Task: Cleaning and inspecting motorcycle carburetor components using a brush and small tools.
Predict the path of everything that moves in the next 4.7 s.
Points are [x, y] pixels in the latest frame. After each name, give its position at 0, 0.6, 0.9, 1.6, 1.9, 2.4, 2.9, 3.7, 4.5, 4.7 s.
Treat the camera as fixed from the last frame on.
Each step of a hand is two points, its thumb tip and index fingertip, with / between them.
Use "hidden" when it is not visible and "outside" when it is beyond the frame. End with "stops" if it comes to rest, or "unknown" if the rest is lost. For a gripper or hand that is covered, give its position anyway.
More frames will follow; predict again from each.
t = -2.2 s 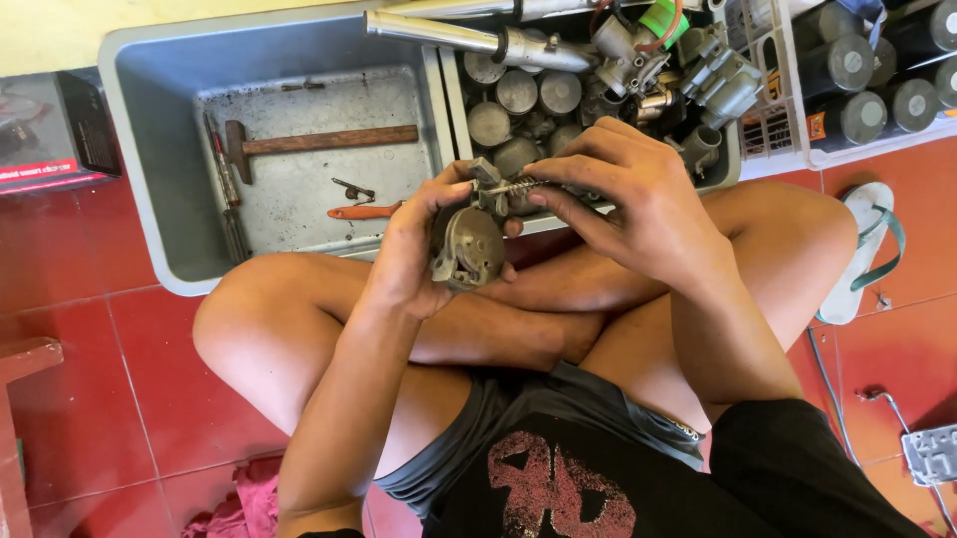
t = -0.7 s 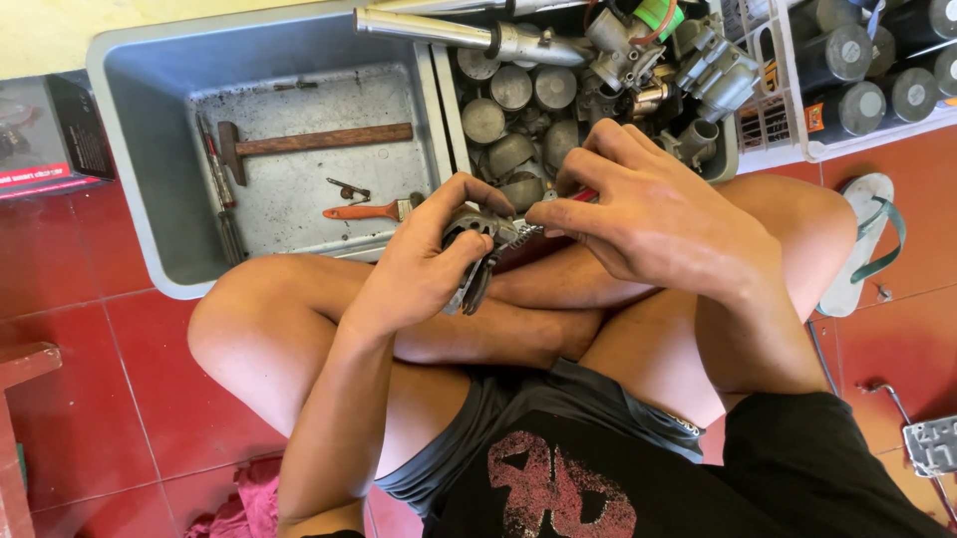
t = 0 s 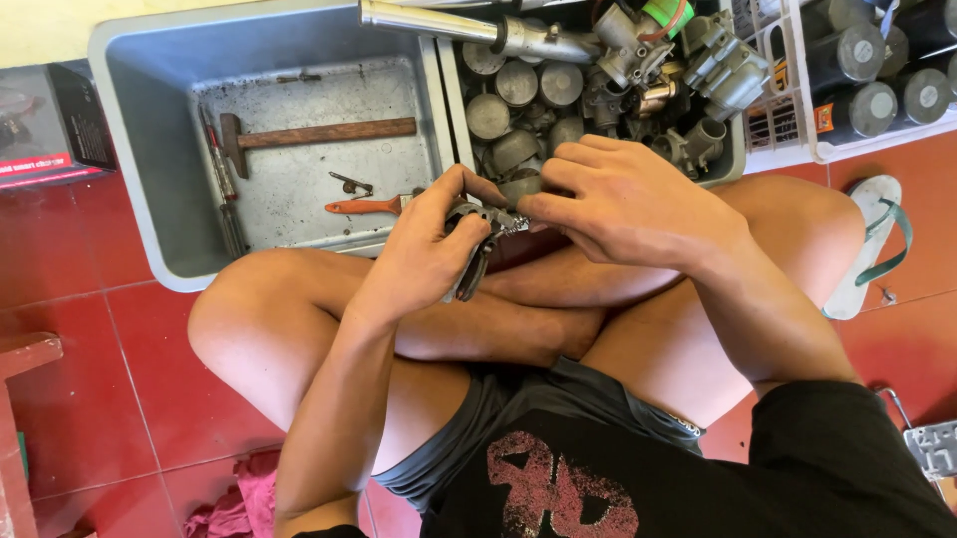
metal carburetor with round pulley: [474, 244] [478, 247] [477, 247] [475, 242] [458, 227] [465, 217] [460, 210] [487, 209] stops
red-handled screwdriver: hidden hidden hidden hidden [537, 205] [540, 194] [543, 184] [579, 165] [573, 180] [573, 177]
small coil spring: [516, 224] [510, 230] [511, 230] [507, 219] [505, 214] [500, 194] [508, 185] [521, 170] [499, 176] [499, 179]
left hand: [478, 223]/[494, 207] [476, 235]/[499, 214] [478, 234]/[499, 214] [476, 233]/[497, 211] [461, 211]/[499, 177] [497, 188]/[491, 165] [480, 174]/[475, 157] [468, 165]/[495, 135] [461, 162]/[494, 143] [462, 162]/[494, 146]
right hand: [551, 216]/[528, 202] [529, 229]/[536, 229] [524, 231]/[532, 226] [525, 232]/[526, 223] [523, 218]/[521, 203] [521, 202]/[502, 205] [558, 183]/[564, 184] [527, 186]/[526, 163] [510, 181]/[521, 178] [506, 184]/[519, 182]

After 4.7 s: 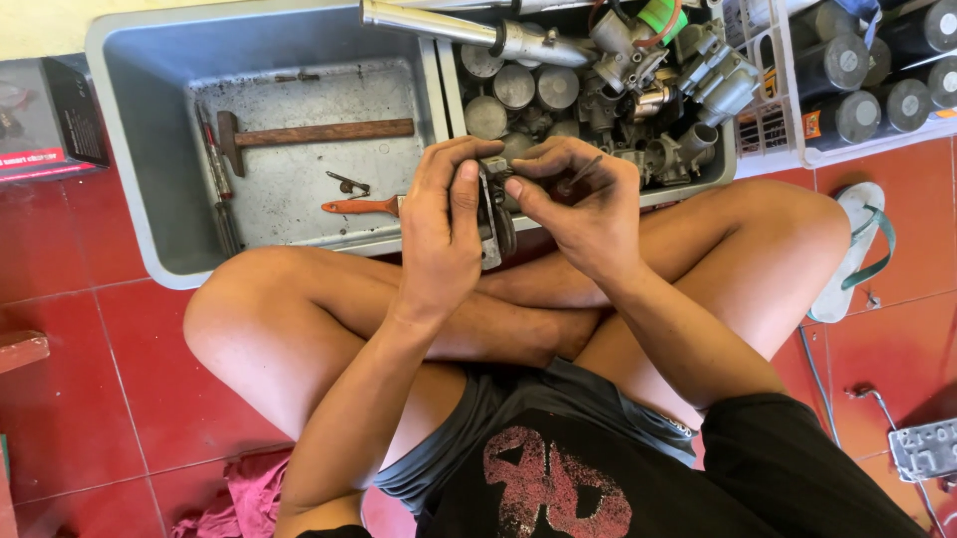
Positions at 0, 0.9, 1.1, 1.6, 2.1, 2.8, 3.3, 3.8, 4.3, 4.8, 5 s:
red-handled screwdriver: [574, 179] [575, 183] [578, 181] [574, 173] [573, 174] [569, 171] [569, 169] [573, 172] [562, 174] [559, 173] [552, 173]
small coil spring: [501, 181] [499, 181] [500, 178] [502, 170] [499, 156] [495, 163] [500, 160] [497, 171] [493, 180] stops
left hand: [468, 162]/[499, 147] [462, 164]/[494, 148] [462, 168]/[491, 145] [447, 159]/[477, 137] [451, 158]/[481, 137] [450, 161]/[480, 139] [448, 158]/[478, 140] [453, 164]/[483, 143] [453, 164]/[483, 148] [446, 163]/[479, 143] [443, 162]/[475, 144]
right hand: [508, 185]/[521, 184] [513, 179]/[522, 163] [500, 180]/[520, 142] [510, 172]/[523, 143] [510, 168]/[522, 155] [495, 170]/[511, 143] [505, 171]/[517, 147] [505, 174]/[516, 158] [502, 177]/[507, 167] [498, 168]/[503, 160] [494, 168]/[496, 163]

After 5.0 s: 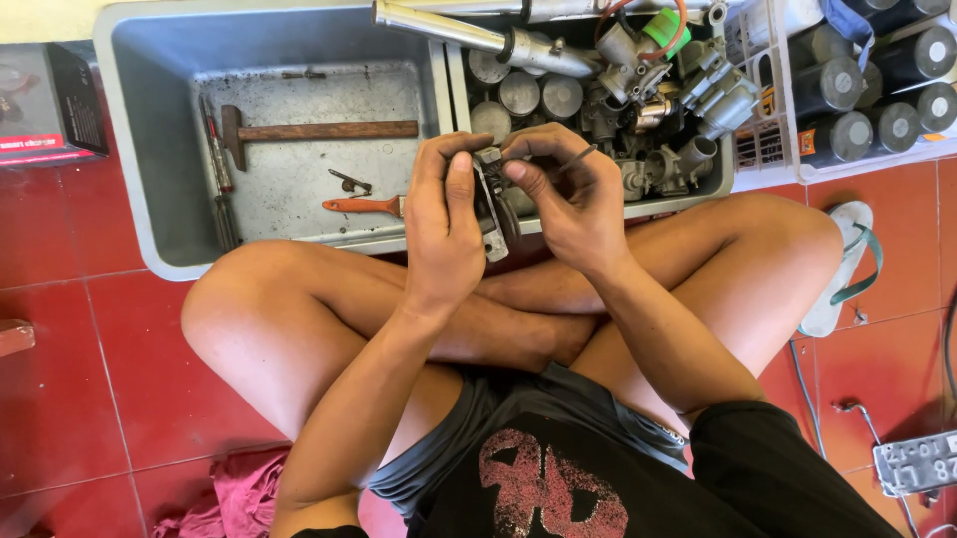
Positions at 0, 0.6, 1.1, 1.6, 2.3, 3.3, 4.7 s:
red-handled screwdriver: [562, 172] [567, 196] [572, 209] [584, 179] [575, 182] [588, 167] [571, 175]
small coil spring: [498, 175] [501, 172] [503, 169] [514, 153] [495, 181] hidden hidden
right hand: [506, 165]/[507, 160] [498, 173]/[511, 160] [505, 172]/[509, 159] [520, 167]/[534, 152] [497, 177]/[507, 166] [520, 165]/[542, 131] [502, 187]/[518, 170]

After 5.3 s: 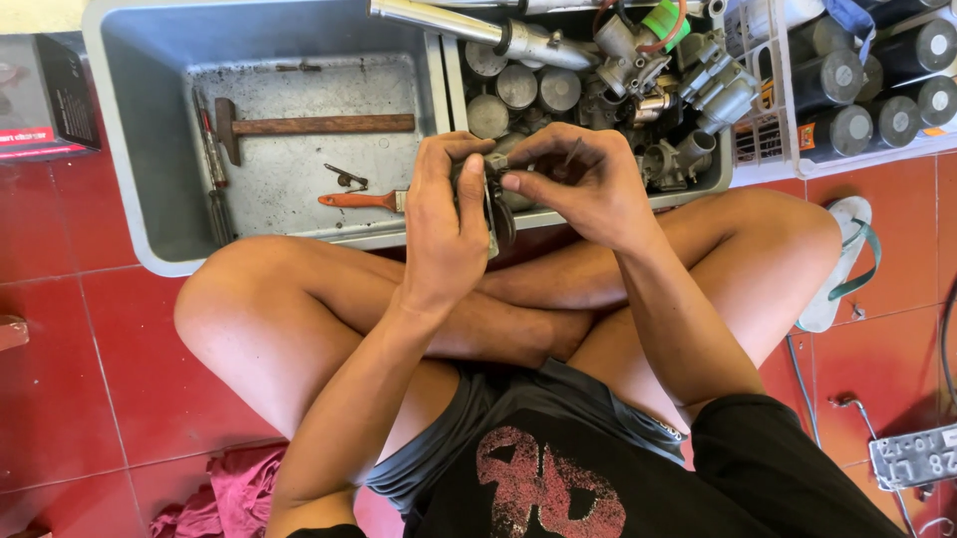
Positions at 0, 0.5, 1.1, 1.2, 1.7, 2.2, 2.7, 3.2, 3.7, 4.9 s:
metal carburetor with round pulley: [496, 206] [505, 211] [505, 212] [503, 211] [489, 205] [473, 217] [452, 250] [455, 255] [480, 215] [504, 181]
red-handled screwdriver: [564, 169] [569, 163] [559, 170] [562, 167] [569, 172] [567, 203] [550, 250] [554, 261] [524, 206] [559, 217]
small coil spring: hidden hidden hidden hidden hidden [457, 184] [437, 250] [440, 265] [488, 206] hidden
left hand: [473, 157]/[489, 148] [492, 162]/[511, 154] [496, 167]/[512, 161] [495, 167]/[510, 159] [488, 163]/[503, 139] [424, 153]/[477, 149] [414, 182]/[478, 200] [413, 206]/[479, 220] [444, 160]/[497, 155] [495, 174]/[497, 132]
right hand: [509, 185]/[513, 169] [515, 190]/[526, 179] [502, 190]/[516, 186] [506, 189]/[517, 186] [517, 192]/[518, 189] [510, 239]/[517, 153] [479, 259]/[507, 187] [480, 268]/[511, 197] [495, 218]/[474, 163] [511, 176]/[508, 180]

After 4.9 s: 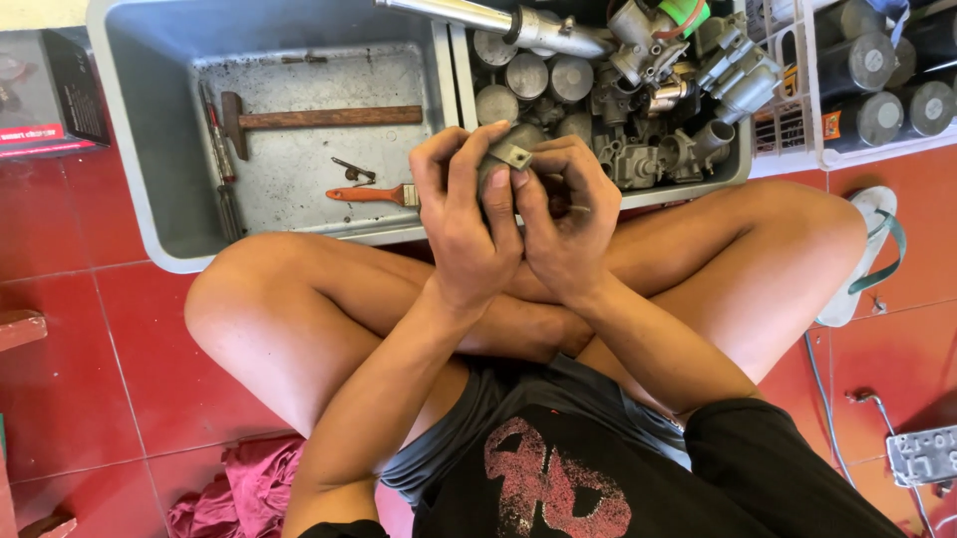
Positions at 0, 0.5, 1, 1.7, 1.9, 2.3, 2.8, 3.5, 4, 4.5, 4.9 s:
metal carburetor with round pulley: [511, 172] [500, 192] [501, 194] [503, 240] [512, 243] [537, 232] [546, 237] [470, 170] [480, 153] stops
red-handled screwdriver: [570, 209] [571, 161] [567, 222] [571, 265] [578, 267] [603, 265] [614, 276] [552, 222] [555, 195] [543, 188] [546, 177]
small coil spring: hidden hidden [476, 175] [472, 229] [484, 230] [508, 207] [518, 213] [454, 162] [482, 142] hidden hidden
left hand: [502, 164]/[504, 121] [477, 142]/[513, 124] [440, 161]/[511, 93] [456, 232]/[514, 182] [469, 234]/[523, 179] [502, 230]/[562, 145] [515, 240]/[570, 156] [446, 168]/[447, 100] [457, 126]/[465, 95] [460, 112]/[473, 90] [500, 125]/[501, 101]
right hand: [520, 166]/[517, 171] [502, 180]/[525, 166] [497, 251]/[504, 154] [495, 301]/[521, 204] [501, 303]/[531, 199] [521, 293]/[551, 183] [535, 304]/[558, 212] [478, 245]/[496, 141] [487, 198]/[504, 143] [485, 204]/[498, 134] [492, 184]/[507, 162]

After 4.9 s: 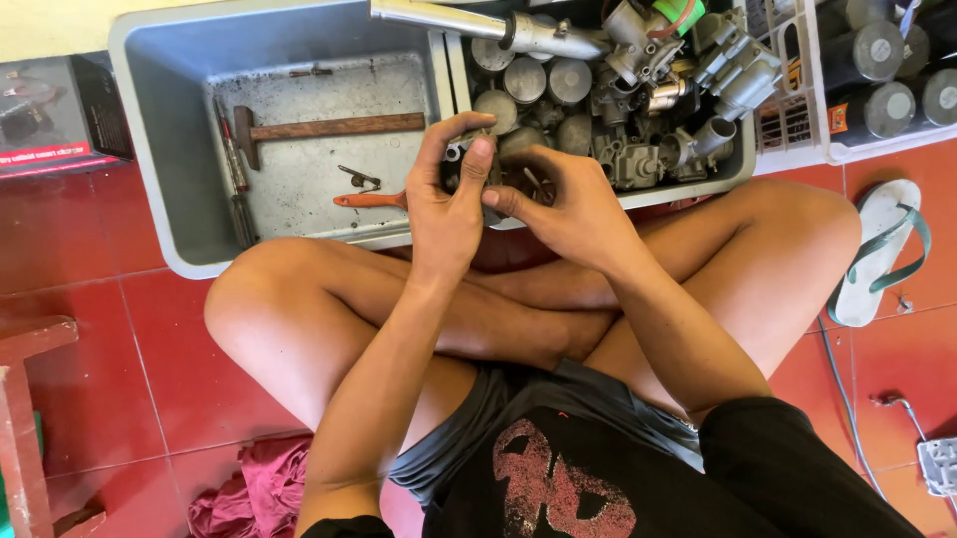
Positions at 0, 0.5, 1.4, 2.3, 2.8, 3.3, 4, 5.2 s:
metal carburetor with round pulley: [473, 167] [480, 168] [483, 169] [481, 164] [481, 170] [483, 172] [484, 175] [281, 170]
red-handled screwdriver: [540, 188] [528, 186] [515, 188] [514, 177] [518, 190] hidden hidden [446, 207]
left hand: [490, 141]/[491, 118] [472, 123]/[484, 109] [475, 127]/[486, 115] [480, 127]/[495, 111] [459, 117]/[485, 111] [475, 130]/[483, 107] [477, 141]/[484, 114] [212, 141]/[229, 90]
right hand: [486, 197]/[502, 174] [479, 205]/[491, 155] [474, 224]/[504, 176] [478, 186]/[515, 206] [469, 212]/[513, 191] [474, 231]/[508, 195] [478, 224]/[508, 177] [432, 219]/[416, 197]

